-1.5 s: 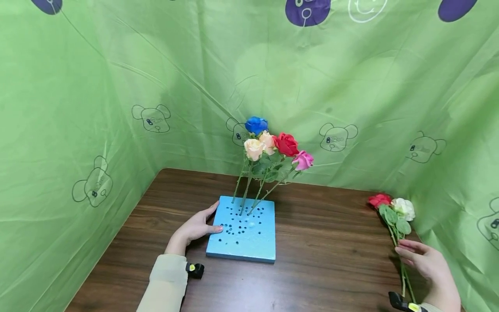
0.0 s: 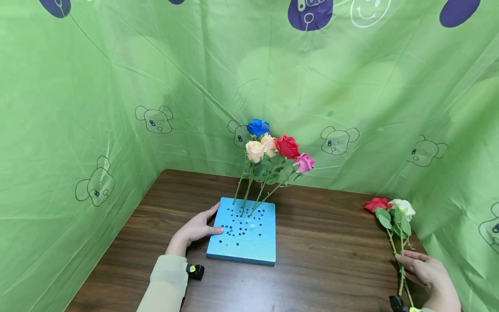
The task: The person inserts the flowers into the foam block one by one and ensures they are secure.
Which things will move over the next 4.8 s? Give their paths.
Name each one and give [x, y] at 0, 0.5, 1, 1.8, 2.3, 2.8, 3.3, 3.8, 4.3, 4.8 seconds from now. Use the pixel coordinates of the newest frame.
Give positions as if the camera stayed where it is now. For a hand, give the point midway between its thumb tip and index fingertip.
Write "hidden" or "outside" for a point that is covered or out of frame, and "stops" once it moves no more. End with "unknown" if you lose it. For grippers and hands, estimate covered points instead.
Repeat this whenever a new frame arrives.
white artificial rose: [402, 236] [410, 211] [406, 192] [403, 179] [382, 184] [305, 197] [276, 194] [281, 192] [282, 188] [275, 190]
right hand: [397, 258] [401, 236] [385, 215] [368, 207] [334, 208] [267, 222] [246, 215] stops

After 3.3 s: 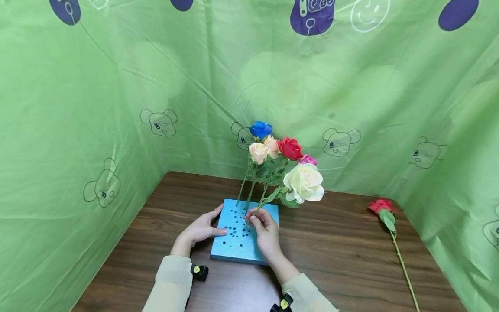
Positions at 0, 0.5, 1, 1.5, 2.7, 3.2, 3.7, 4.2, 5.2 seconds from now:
white artificial rose: [279, 195] [284, 194] [286, 190] [279, 191] [254, 183] [250, 180] stops

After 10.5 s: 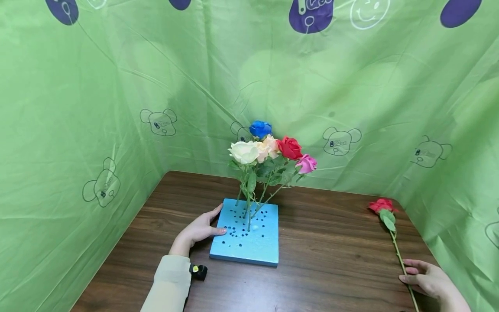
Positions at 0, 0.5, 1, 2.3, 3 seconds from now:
red artificial rose: [394, 237] [391, 235] [390, 233] [305, 188] hidden

